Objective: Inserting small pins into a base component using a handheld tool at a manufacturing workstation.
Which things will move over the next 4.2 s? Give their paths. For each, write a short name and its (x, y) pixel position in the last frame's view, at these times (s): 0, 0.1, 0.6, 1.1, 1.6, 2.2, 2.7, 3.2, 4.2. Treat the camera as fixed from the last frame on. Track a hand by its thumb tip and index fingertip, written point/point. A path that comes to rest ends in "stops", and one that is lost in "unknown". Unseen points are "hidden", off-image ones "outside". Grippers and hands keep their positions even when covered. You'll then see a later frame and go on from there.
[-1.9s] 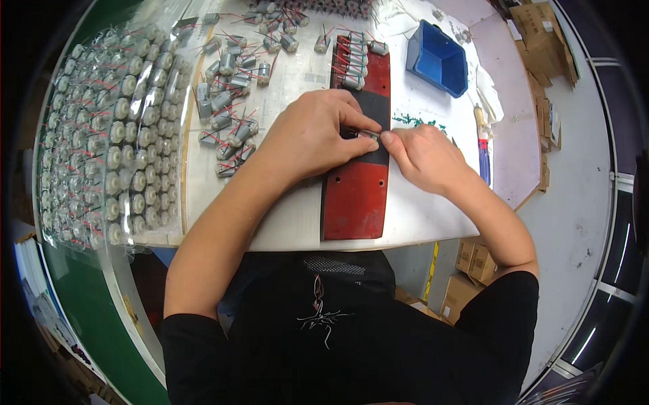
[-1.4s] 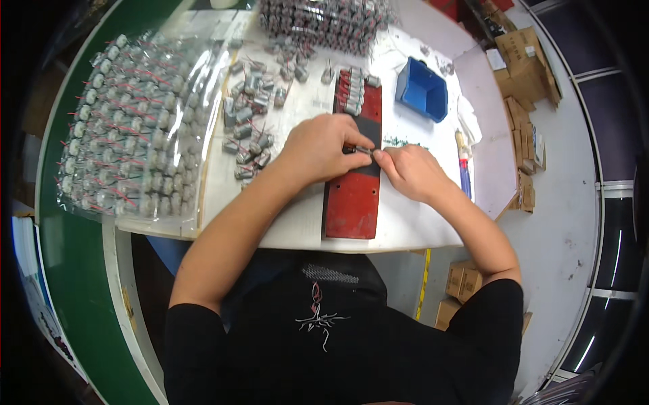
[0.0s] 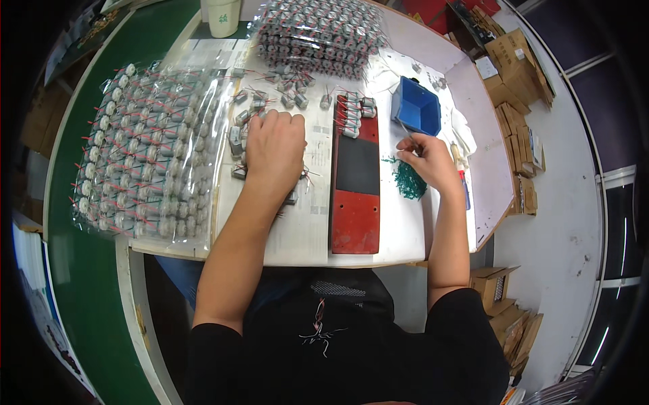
dark-handled flat screwdriver: (410, 137) (405, 143) (389, 149) (412, 133) (416, 137) (405, 148) (406, 141) (391, 154) (390, 155)
small gray motor with wires: hidden hidden hidden (340, 152) (352, 177) (357, 174) stops
left hand: (302, 139)/(296, 132) (308, 134)/(300, 128) (310, 147)/(309, 138) (336, 156)/(338, 143) (349, 190)/(354, 173) (364, 172)/(362, 161) (353, 164)/(354, 157) (354, 170)/(351, 163) (353, 178)/(353, 159)
right hand: (400, 155)/(402, 149) (396, 160)/(398, 156) (387, 163)/(390, 161) (396, 144)/(398, 142) (389, 149)/(387, 146) (374, 159)/(373, 155) (377, 147)/(374, 143) (365, 168)/(368, 169) (364, 170)/(369, 167)

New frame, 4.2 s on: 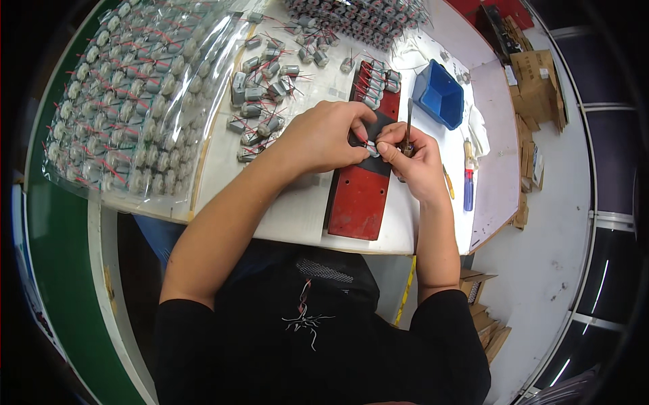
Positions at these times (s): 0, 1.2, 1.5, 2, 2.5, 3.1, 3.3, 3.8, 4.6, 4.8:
dark-handled flat screwdriver: (408, 136) (410, 133) (410, 131) (387, 147) (383, 144) (382, 148) (380, 145) (400, 131) (432, 109) (422, 130)
small gray motor with wires: (371, 150) (370, 146) (374, 148) (374, 148) (375, 148) (375, 148) (375, 146) (383, 137) (392, 98) (392, 98)
left hand: (364, 152)/(366, 132) (374, 157)/(378, 133) (373, 157)/(375, 142) (373, 157)/(374, 141) (372, 156)/(374, 139) (371, 156)/(375, 140) (371, 155)/(374, 137) (301, 88)/(301, 72) (306, 93)/(311, 76) (346, 101)/(344, 91)
right hand: (377, 146)/(382, 144) (378, 145)/(385, 138) (389, 140)/(394, 137) (391, 149)/(401, 159) (384, 143)/(400, 165) (383, 148)/(401, 172) (383, 146)/(402, 167) (376, 144)/(383, 126) (408, 109)/(416, 101) (413, 139)/(418, 132)

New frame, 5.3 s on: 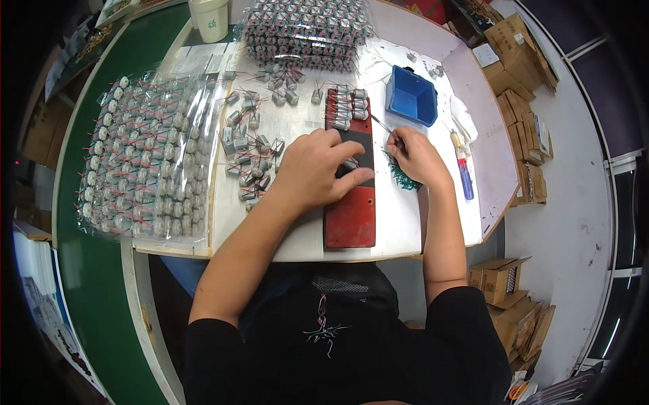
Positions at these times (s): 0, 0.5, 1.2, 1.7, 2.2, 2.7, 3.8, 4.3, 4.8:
dark-handled flat screwdriver: (392, 136) (414, 119) (389, 127) (389, 136) (377, 143) (377, 143) (385, 140) (369, 155) (362, 153)
left hand: (360, 170)/(354, 157) (356, 171)/(355, 158) (352, 149)/(353, 142) (347, 157)/(344, 151) (345, 157)/(340, 152) (349, 169)/(344, 153) (357, 169)/(354, 153) stops
right hand: (387, 146)/(393, 142) (390, 128)/(392, 129) (363, 138)/(360, 133) (365, 139)/(362, 140) (354, 153)/(358, 152) (353, 154)/(358, 150) (360, 152)/(368, 152) (370, 155)/(386, 164) (368, 152)/(386, 165)

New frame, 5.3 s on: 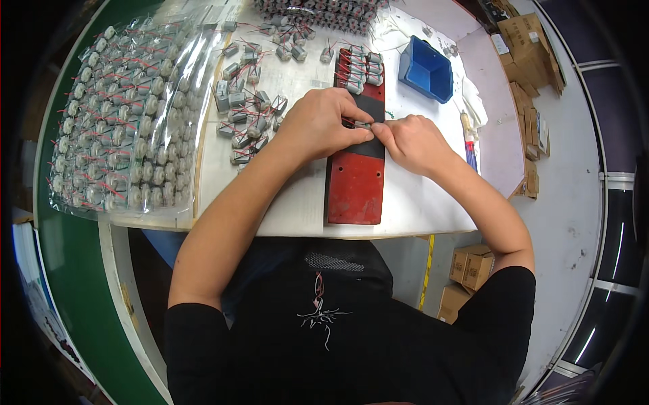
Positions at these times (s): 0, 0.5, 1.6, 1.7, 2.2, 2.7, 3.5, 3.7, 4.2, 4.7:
dark-handled flat screwdriver: (369, 126) (371, 121) (400, 86) (398, 86) (420, 110) (402, 95) (417, 106) (427, 109) (423, 100) (395, 109)
small gray motor with wires: (362, 127) (364, 128) (381, 88) (379, 88) (373, 88) stops
small gray motor with wires: hidden hidden hidden hidden hidden (346, 120) (353, 123) (355, 124) (359, 126) (361, 127)
left hand: (365, 135)/(364, 118) (366, 136)/(365, 120) (284, 98)/(284, 93) (286, 100)/(287, 95) (301, 111)/(306, 96) (345, 128)/(350, 108) (361, 131)/(358, 115) (372, 125)/(369, 118) (353, 115)/(348, 111) (352, 121)/(345, 118)
right hand: (376, 124)/(388, 136) (376, 123)/(389, 135) (381, 98)/(386, 83) (379, 96)/(385, 82) (399, 104)/(404, 99) (395, 108)/(401, 107) (378, 114)/(376, 109) (390, 112)/(387, 107) (393, 98)/(387, 97) (366, 118)/(366, 118)

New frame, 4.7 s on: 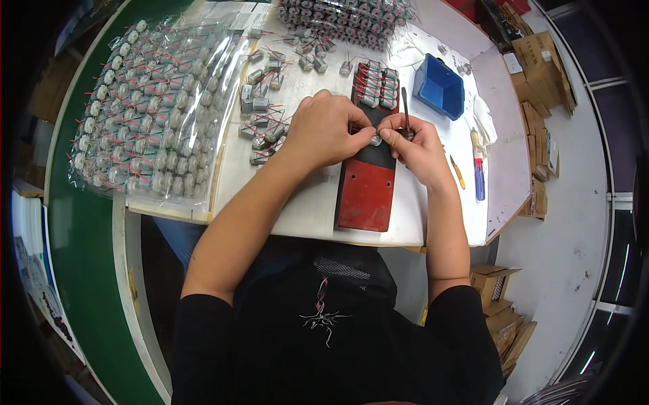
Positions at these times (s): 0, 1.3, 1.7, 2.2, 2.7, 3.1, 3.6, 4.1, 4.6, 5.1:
dark-handled flat screwdriver: (407, 124) (405, 125) (403, 135) (383, 138) (386, 136) (383, 136) (395, 134) (403, 123) (395, 126) (424, 167)
left hand: (367, 133)/(360, 130) (376, 150)/(373, 132) (377, 149)/(372, 134) (378, 148)/(373, 135) (380, 148)/(374, 134) (379, 148)/(373, 134) (376, 149)/(374, 131) (373, 149)/(374, 117) (376, 149)/(377, 124) (376, 146)/(376, 126)
right hand: (379, 131)/(380, 131) (377, 132)/(387, 132) (402, 135)/(409, 145) (385, 140)/(403, 154) (388, 136)/(405, 149) (390, 138)/(404, 149) (392, 140)/(404, 152) (381, 137)/(388, 135) (386, 144)/(391, 141) (391, 164)/(399, 164)

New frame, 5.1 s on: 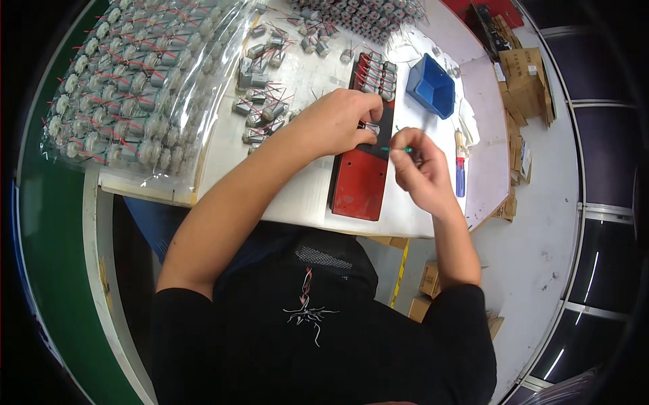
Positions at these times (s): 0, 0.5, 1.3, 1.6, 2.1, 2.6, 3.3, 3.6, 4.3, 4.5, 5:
dark-handled flat screwdriver: (419, 162) (459, 192) (464, 203) (469, 212) (476, 199) (473, 194) (466, 160) (465, 130) (455, 109) (415, 119) (404, 123)
tiny green plastic pin: (386, 149) (419, 170) (419, 179) (418, 194) (422, 190) (423, 183) (416, 132) hidden hidden hidden hidden
left hand: (371, 137)/(374, 117) (404, 180)/(410, 161) (408, 178)/(407, 166) (411, 191)/(411, 180) (412, 190)/(413, 174) (414, 190)/(411, 171) (414, 137)/(415, 122) (402, 113)/(403, 90) (386, 112)/(387, 93) (366, 117)/(363, 110) (362, 122)/(358, 119)
right hand: (387, 156)/(395, 156) (413, 167)/(427, 167) (412, 177)/(428, 174) (410, 192)/(427, 188) (412, 198)/(430, 180) (412, 189)/(425, 178) (419, 141)/(420, 138) (416, 117)/(418, 105) (415, 107)/(410, 103) (389, 117)/(387, 117) (373, 126)/(375, 126)

